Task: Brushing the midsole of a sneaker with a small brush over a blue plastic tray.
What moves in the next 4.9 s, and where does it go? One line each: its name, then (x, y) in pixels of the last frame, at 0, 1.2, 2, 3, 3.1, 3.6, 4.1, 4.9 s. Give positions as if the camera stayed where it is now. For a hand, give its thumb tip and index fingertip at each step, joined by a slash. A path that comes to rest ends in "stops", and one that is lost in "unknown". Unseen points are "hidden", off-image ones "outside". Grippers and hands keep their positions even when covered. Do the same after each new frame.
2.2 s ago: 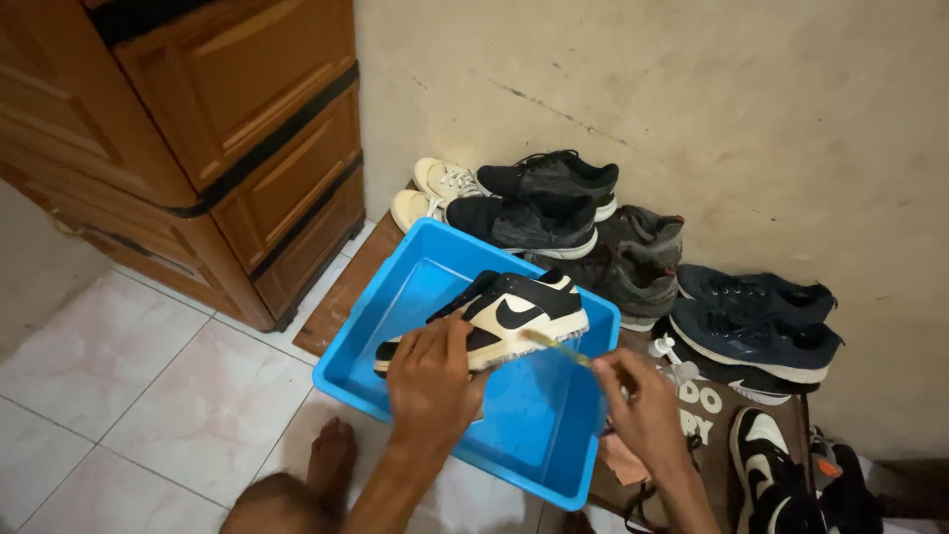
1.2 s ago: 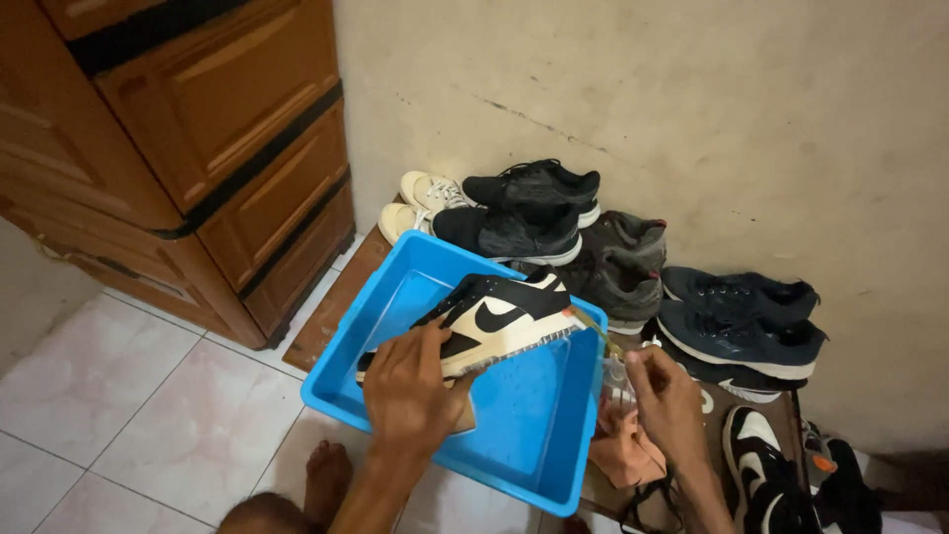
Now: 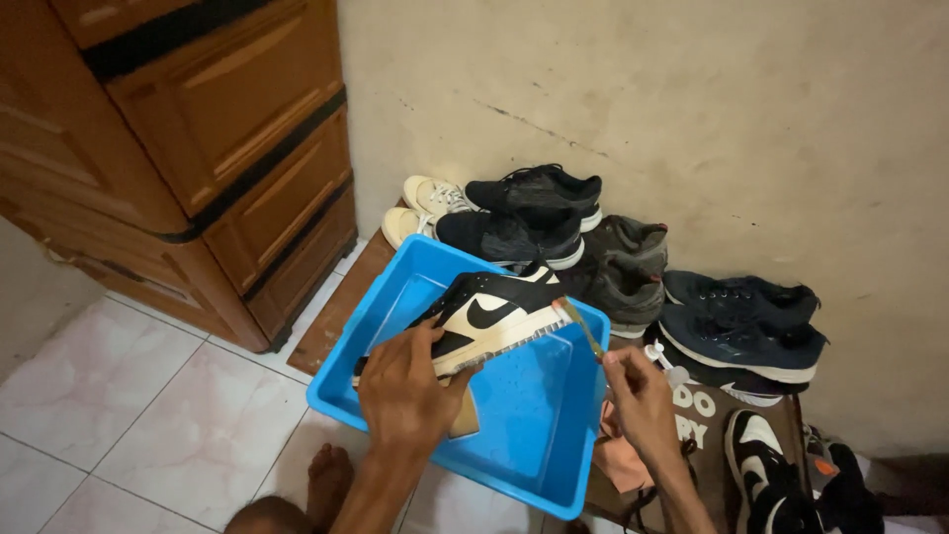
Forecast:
yellow-green toothbrush: (590, 340) (568, 345) (515, 382) (594, 341) (567, 352) (558, 357) (539, 364) (540, 361)
right hand: (607, 359)/(598, 369) (592, 366)/(592, 371) (542, 397)/(539, 407) (611, 363)/(611, 374) (586, 371)/(586, 380) (577, 374)/(577, 385) (567, 379)/(564, 384) (569, 366)/(567, 372)

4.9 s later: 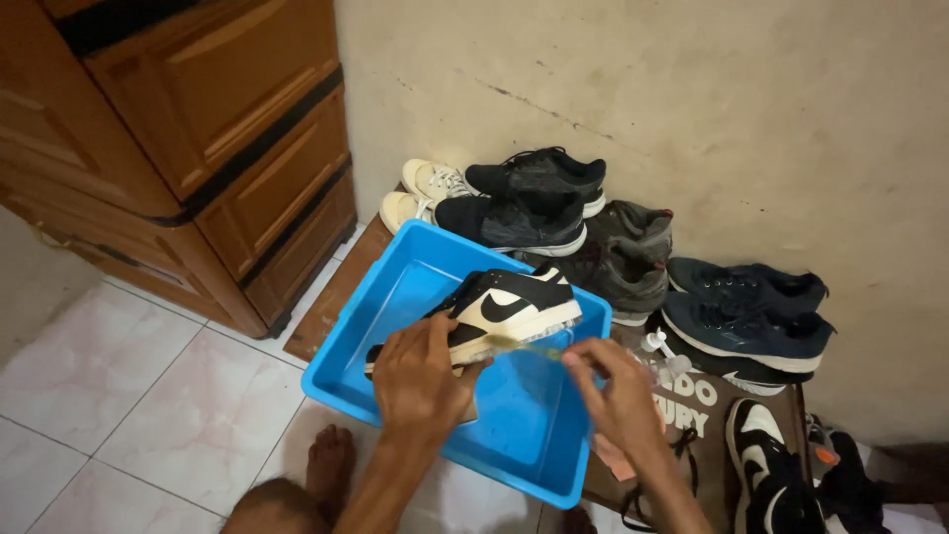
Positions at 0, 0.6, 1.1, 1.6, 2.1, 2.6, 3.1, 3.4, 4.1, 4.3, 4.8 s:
yellow-green toothbrush: (540, 352) (576, 335) (592, 328) (588, 325) (564, 332) (546, 347) (536, 354) (604, 318) (598, 319) (592, 319) (527, 358)
left hand: (484, 366)/(450, 318) (479, 366)/(445, 316) (473, 361)/(439, 315) (473, 364)/(436, 316) (471, 358)/(435, 314) (469, 360)/(437, 314) (477, 366)/(443, 316) (472, 359)/(435, 313) (472, 357)/(433, 314) (472, 357)/(431, 315) (470, 360)/(440, 321)
right hand: (568, 357)/(566, 363) (600, 345)/(598, 350) (613, 344)/(608, 349) (607, 343)/(602, 348) (583, 350)/(584, 360) (571, 361)/(569, 367) (564, 366)/(563, 373) (626, 338)/(625, 346) (614, 344)/(608, 354) (609, 341)/(603, 356) (553, 376)/(551, 384)

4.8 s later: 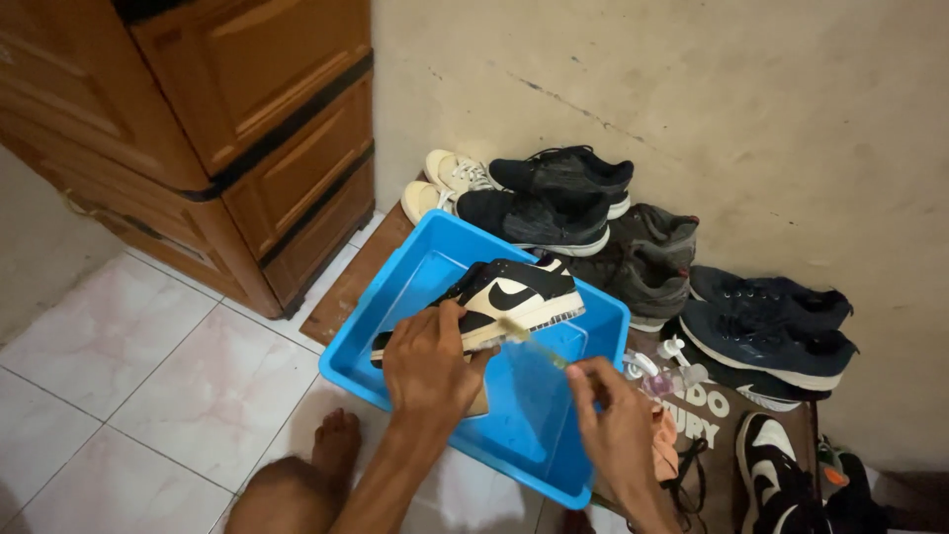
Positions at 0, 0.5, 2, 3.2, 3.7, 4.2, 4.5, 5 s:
yellow-green toothbrush: (546, 353) (555, 344) (576, 351) (588, 342) (564, 353) (559, 364) (572, 350) (622, 335)
right hand: (571, 373)/(568, 381) (581, 368)/(578, 365) (605, 375)/(597, 377) (613, 370)/(606, 376) (589, 381)/(580, 388) (586, 388)/(579, 392) (598, 377)/(592, 379) (644, 362)/(634, 365)

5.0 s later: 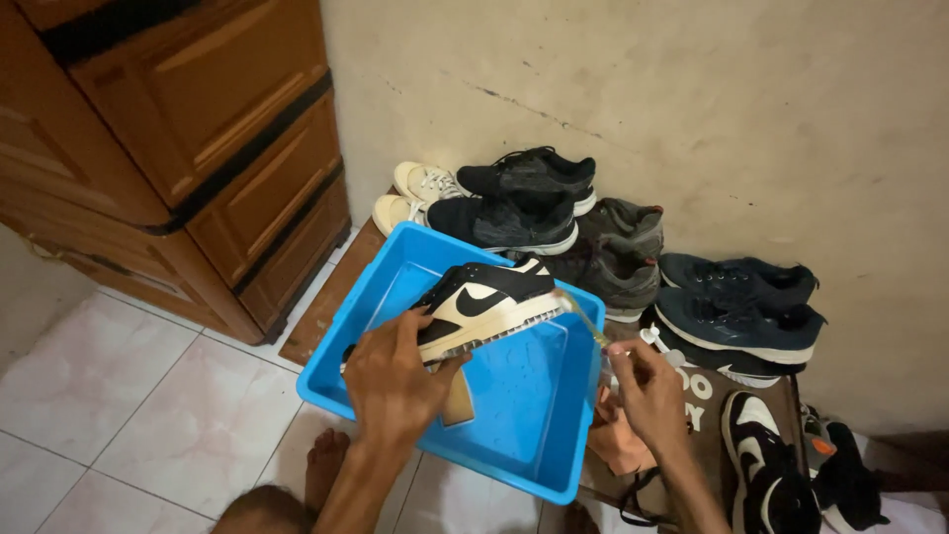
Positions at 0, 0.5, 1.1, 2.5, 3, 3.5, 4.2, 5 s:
yellow-green toothbrush: (592, 328) (517, 360) (548, 350) (509, 355) (531, 367) (510, 373) (578, 339) (560, 338)
left hand: (462, 362)/(427, 316) (460, 371)/(434, 324) (469, 364)/(435, 315) (470, 362)/(435, 322) (472, 353)/(427, 315) (466, 371)/(446, 324) (474, 365)/(439, 316) (476, 363)/(442, 316)
right hand: (614, 353)/(606, 357) (546, 370)/(540, 376) (575, 364)/(568, 371) (538, 378)/(535, 377) (563, 381)/(561, 381) (540, 389)/(536, 396) (603, 362)/(593, 374) (567, 369)/(563, 371)

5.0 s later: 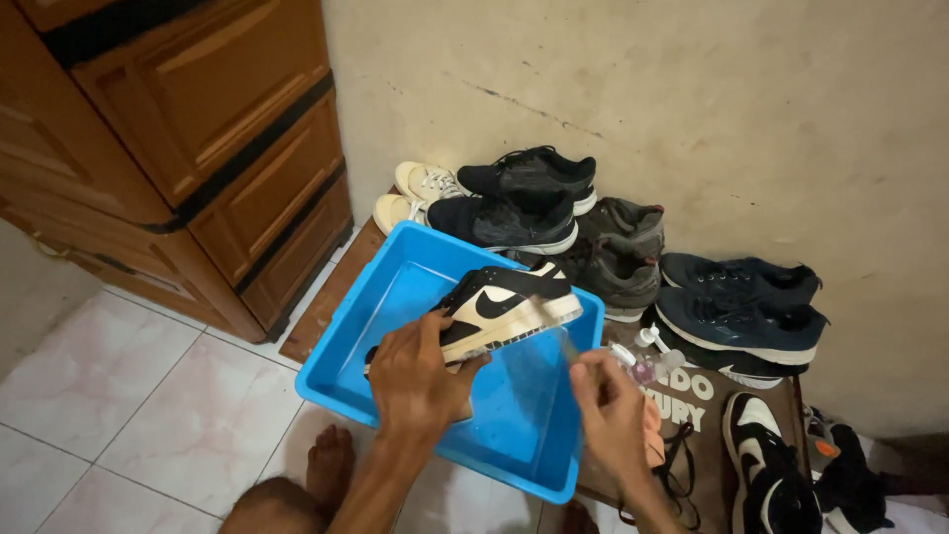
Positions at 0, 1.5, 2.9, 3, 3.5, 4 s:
black and white sneaker: (476, 316) (527, 321) (507, 316) stops
yellow-green toothbrush: (565, 340) (657, 315) (541, 356) (542, 362) (568, 364) (543, 364)
left hand: (482, 365)/(448, 318) (479, 373)/(478, 336) (488, 364)/(482, 330) stops
right hand: (572, 370)/(568, 372) (607, 354)/(633, 313) (568, 365)/(569, 371) (569, 369)/(571, 375) (591, 376)/(585, 393) (570, 373)/(571, 395)

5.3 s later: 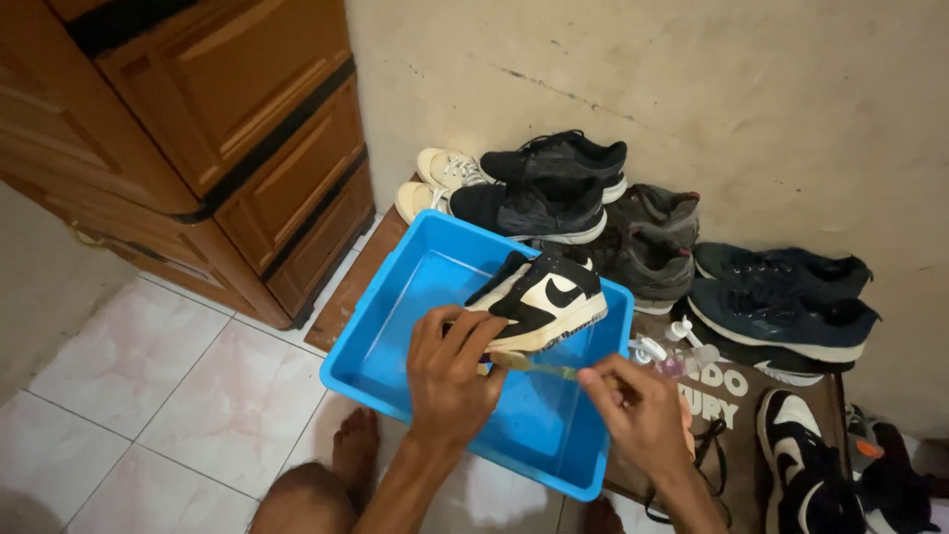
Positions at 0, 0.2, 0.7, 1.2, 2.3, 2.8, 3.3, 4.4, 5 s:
yellow-green toothbrush: (549, 369) (575, 350) (549, 368) (568, 360) (574, 362) (584, 359) (582, 361) (566, 357) (542, 370)
right hand: (583, 378)/(586, 392) (607, 364)/(609, 376) (581, 379)/(582, 388) (599, 371)/(594, 382) (606, 377)/(604, 393) (618, 374)/(615, 385) (614, 374)/(612, 386) (599, 369)/(598, 383) (575, 378)/(577, 400)

